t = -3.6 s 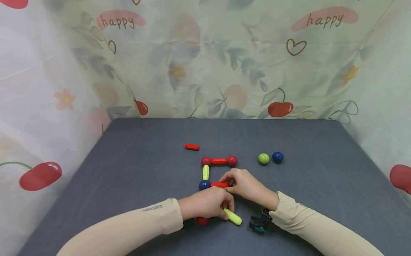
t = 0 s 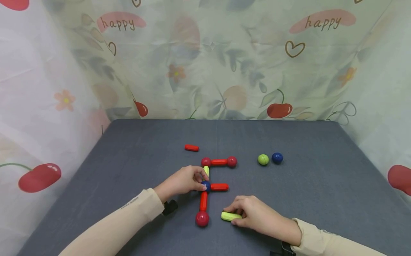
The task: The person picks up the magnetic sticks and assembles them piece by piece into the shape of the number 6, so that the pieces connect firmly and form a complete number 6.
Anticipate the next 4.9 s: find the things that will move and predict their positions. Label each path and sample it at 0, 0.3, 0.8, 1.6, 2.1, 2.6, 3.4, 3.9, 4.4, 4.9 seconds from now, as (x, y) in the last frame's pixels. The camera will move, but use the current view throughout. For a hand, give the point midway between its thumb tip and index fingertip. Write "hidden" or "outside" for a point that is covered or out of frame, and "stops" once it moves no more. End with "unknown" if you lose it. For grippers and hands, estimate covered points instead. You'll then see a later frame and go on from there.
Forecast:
yellow-green magnetic stick: (231, 217) (225, 217) (218, 219) (221, 218) stops
right hand: (227, 214) (220, 214) (214, 216) (217, 215) (217, 215) (217, 215) (224, 199) (248, 158) (256, 154) (255, 158)

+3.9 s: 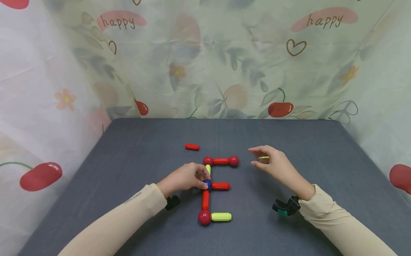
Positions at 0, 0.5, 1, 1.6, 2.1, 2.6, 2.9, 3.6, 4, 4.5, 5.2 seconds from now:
green magnetic ball: (264, 158) (264, 158) (262, 159) (261, 162) (250, 169) (241, 182) (238, 185) stops
right hand: (249, 157) (257, 153) (256, 157) (254, 158) (245, 168) (236, 180) (232, 183) stops

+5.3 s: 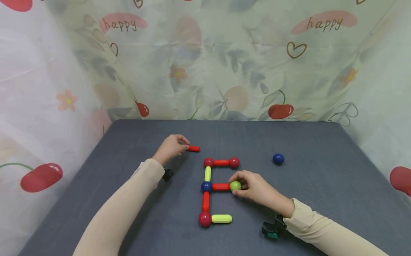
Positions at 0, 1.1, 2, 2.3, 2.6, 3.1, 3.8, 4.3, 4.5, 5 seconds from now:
red magnetic stick: (193, 149) (193, 149) (216, 164) (230, 188) (233, 205) (233, 208) stops
left hand: (190, 146) (191, 150) (214, 165) (225, 186) (229, 202) (228, 205) (228, 206) (216, 179) (209, 177) (209, 183)

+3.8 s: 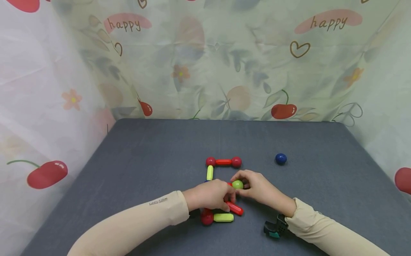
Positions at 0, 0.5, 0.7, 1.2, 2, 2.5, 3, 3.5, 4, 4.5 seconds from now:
red magnetic stick: (234, 208) (234, 208) (234, 208) (234, 208) (234, 208) (234, 208) (234, 208) (242, 206) (243, 205) (241, 201)
left hand: (230, 205) (218, 178) (211, 176) (211, 182) stops
right hand: (233, 185) (232, 185) (232, 185) (232, 185) (232, 186) (229, 204) (230, 204) (237, 200) (239, 198) (240, 195)

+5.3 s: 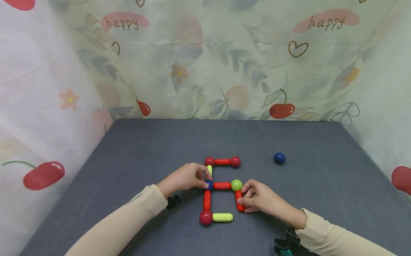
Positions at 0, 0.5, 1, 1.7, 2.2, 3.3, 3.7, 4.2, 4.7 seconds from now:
left hand: (210, 182) (210, 182) (210, 182) (210, 182) (209, 182) (209, 178) (212, 198) (212, 216) (213, 217)
right hand: (239, 194) (238, 195) (239, 195) (256, 164) (276, 146) (271, 156) stops

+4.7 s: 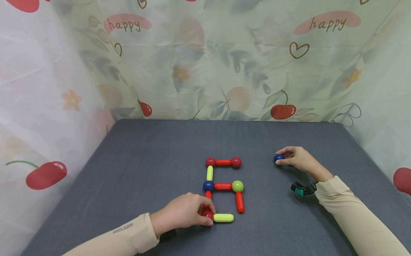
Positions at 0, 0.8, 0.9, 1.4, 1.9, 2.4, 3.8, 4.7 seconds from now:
blue magnetic ball: (279, 159) (253, 180) (251, 185) (244, 216) (242, 218) stops
right hand: (272, 157) (249, 177) (247, 182) (239, 213) (237, 216) (237, 216) (239, 197) (234, 200)

